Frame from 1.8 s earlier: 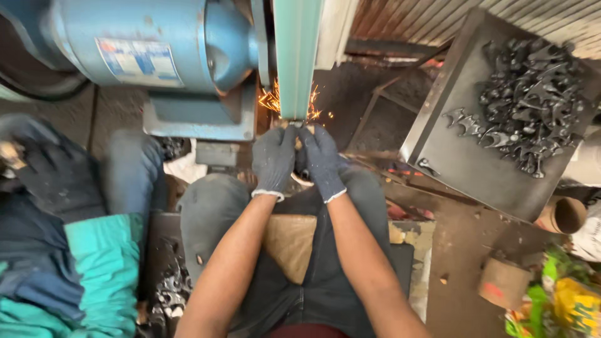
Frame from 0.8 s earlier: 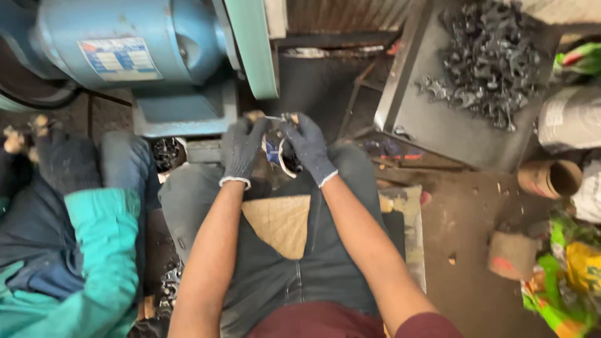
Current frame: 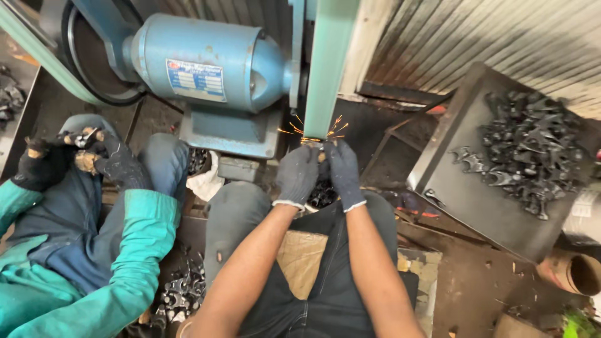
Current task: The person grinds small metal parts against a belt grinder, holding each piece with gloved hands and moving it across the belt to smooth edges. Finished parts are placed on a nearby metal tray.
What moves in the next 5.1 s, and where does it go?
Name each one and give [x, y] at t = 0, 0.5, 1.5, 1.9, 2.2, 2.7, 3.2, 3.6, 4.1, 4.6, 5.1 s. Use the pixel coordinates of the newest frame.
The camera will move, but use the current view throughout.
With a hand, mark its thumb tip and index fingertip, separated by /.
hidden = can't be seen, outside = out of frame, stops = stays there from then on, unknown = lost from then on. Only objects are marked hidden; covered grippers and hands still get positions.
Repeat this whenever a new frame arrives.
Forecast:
small forked metal part: [318, 146] [330, 158] [315, 148] [318, 162] [314, 149] [317, 159] [323, 160] [338, 151] [330, 174] hidden hidden
small forked metal part: [467, 160] [467, 160] [467, 160] [467, 160] [467, 160] [467, 160] [467, 160] [467, 160] [467, 160] [464, 154] [331, 182]
left hand: [316, 148]/[311, 158] [322, 159]/[317, 159] [310, 150]/[311, 156] [313, 164]/[309, 168] [309, 149]/[300, 155] [310, 160]/[313, 167] [315, 162]/[314, 167] [325, 164]/[322, 165] [320, 179]/[316, 171] [339, 199]/[333, 192] [329, 191]/[326, 177]
right hand: [329, 147]/[326, 147] [327, 167]/[337, 150] [311, 150]/[307, 151] [315, 172]/[316, 155] [310, 158]/[311, 150] [312, 173]/[310, 158] [319, 174]/[322, 154] [336, 153]/[342, 140] [372, 160]/[380, 150] [463, 156]/[465, 149] [332, 188]/[335, 183]

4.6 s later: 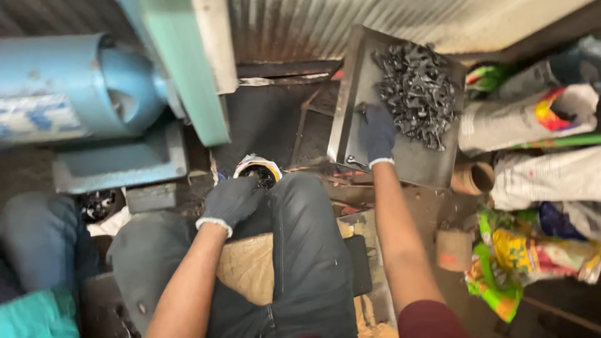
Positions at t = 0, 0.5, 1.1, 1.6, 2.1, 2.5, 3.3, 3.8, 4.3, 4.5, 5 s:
small forked metal part: [363, 110] [251, 180] [206, 153] [254, 149] [226, 146] [245, 154] [221, 150] [227, 147] [221, 157] [218, 146] [228, 144]
left hand: [262, 190]/[256, 185] [247, 185]/[241, 172] [200, 160]/[196, 167] [238, 157]/[243, 147] [220, 146]/[217, 155] [240, 160]/[229, 170] [217, 154]/[217, 164] [226, 158]/[221, 159] [214, 160]/[211, 164] [213, 155]/[210, 159] [226, 153]/[224, 162]
right hand: [362, 113]/[362, 106] [250, 182]/[252, 175] [216, 158]/[216, 165] [260, 154]/[259, 146] [234, 146]/[231, 144] [251, 158]/[250, 147] [231, 157]/[228, 156] [235, 151]/[234, 154] [233, 158]/[229, 157] [225, 155]/[223, 155] [239, 146]/[236, 148]

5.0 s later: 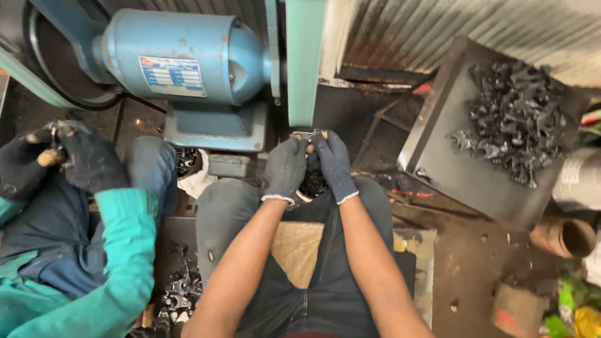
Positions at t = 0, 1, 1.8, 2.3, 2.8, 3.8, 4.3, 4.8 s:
small forked metal part: [308, 134] [307, 153] [308, 141] [301, 135] [304, 141] [319, 146] [315, 132] hidden
left hand: [304, 141]/[300, 149] [302, 156]/[303, 163] [300, 152]/[303, 149] [294, 134]/[292, 143] [294, 144]/[299, 151] [306, 147]/[308, 151] [311, 145]/[319, 143] [325, 177]/[317, 177]
right hand: [317, 138]/[313, 140] [304, 170]/[302, 148] [303, 157]/[295, 140] [299, 142]/[294, 134] [300, 154]/[296, 142] [323, 148]/[322, 139] [326, 118]/[325, 113] [430, 175]/[441, 171]

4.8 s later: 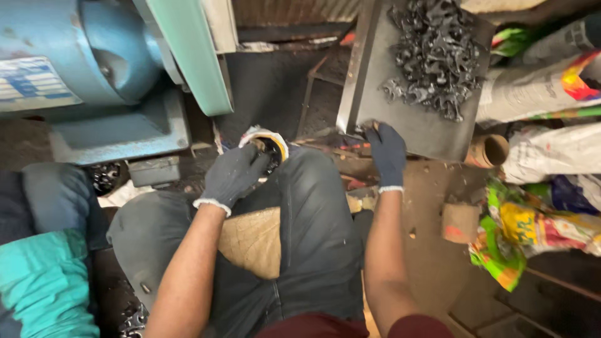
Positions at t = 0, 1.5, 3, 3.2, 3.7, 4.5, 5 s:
small forked metal part: [362, 130] [228, 137] [254, 127] [240, 132] [223, 119] [242, 130] [221, 119]
left hand: [265, 158]/[257, 158] [222, 135]/[215, 142] [244, 132]/[236, 139] [234, 136]/[228, 142] [219, 125]/[225, 133] [229, 141]/[228, 130] [216, 124]/[215, 132]
right hand: [369, 128]/[378, 122] [235, 131]/[232, 133] [258, 127]/[256, 117] [246, 138]/[246, 132] [232, 123]/[233, 126] [245, 128]/[240, 131] [233, 118]/[231, 120]

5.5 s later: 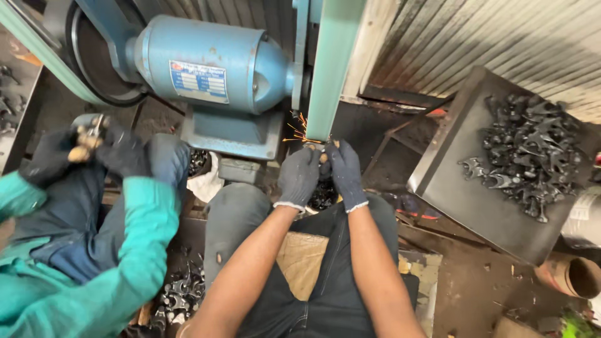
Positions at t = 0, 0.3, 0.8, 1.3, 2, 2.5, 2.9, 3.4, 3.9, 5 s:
small forked metal part: [321, 146] [335, 150] [316, 167] [312, 158] [319, 160] [318, 154] [315, 160] [321, 157] [336, 151] hidden
small forked metal part: [497, 179] [497, 179] [497, 179] [497, 179] [497, 179] [497, 179] [497, 179] [497, 179] [497, 179] [479, 189]
small forked metal part: [472, 169] [472, 169] [472, 169] [472, 169] [472, 169] [472, 169] [472, 169] [472, 169] [472, 169] [452, 182]
left hand: [317, 154]/[313, 160] [328, 156]/[324, 162] [315, 168]/[311, 165] [306, 158]/[306, 165] [311, 164]/[306, 169] [310, 154]/[305, 162] [309, 158]/[311, 164] [313, 159]/[310, 163] [321, 161]/[322, 163] [350, 228]/[353, 223]
right hand: [331, 149]/[327, 151] [341, 151]/[337, 151] [312, 183]/[318, 160] [309, 166]/[305, 155] [314, 171]/[314, 153] [311, 170]/[311, 150] [307, 171]/[307, 156] [312, 171]/[313, 152] [333, 151]/[340, 143] [454, 191]/[464, 182]

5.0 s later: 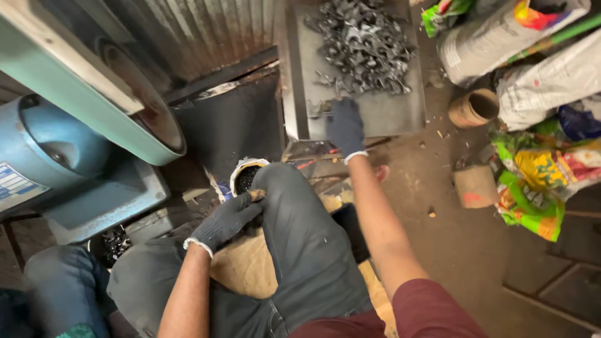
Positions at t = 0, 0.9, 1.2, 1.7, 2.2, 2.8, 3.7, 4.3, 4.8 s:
small forked metal part: [340, 101] [248, 160] [210, 194] [165, 172] [200, 157] [182, 160] [172, 166] [182, 159] [189, 177]
small forked metal part: [321, 109] [303, 120] stops
left hand: [259, 207]/[265, 199] [251, 197]/[252, 191] [216, 191]/[206, 188] [169, 177]/[176, 183] [200, 163]/[209, 166] [192, 160]/[196, 169] [178, 169]/[189, 172] [195, 164]/[194, 168] [183, 178]/[184, 183]
right hand: [329, 114]/[331, 102] [264, 157]/[262, 150] [220, 184]/[220, 181] [185, 173]/[186, 173] [220, 158]/[221, 156] [205, 156]/[202, 156] [198, 163]/[198, 160] [205, 159]/[205, 161] [204, 172]/[203, 169]

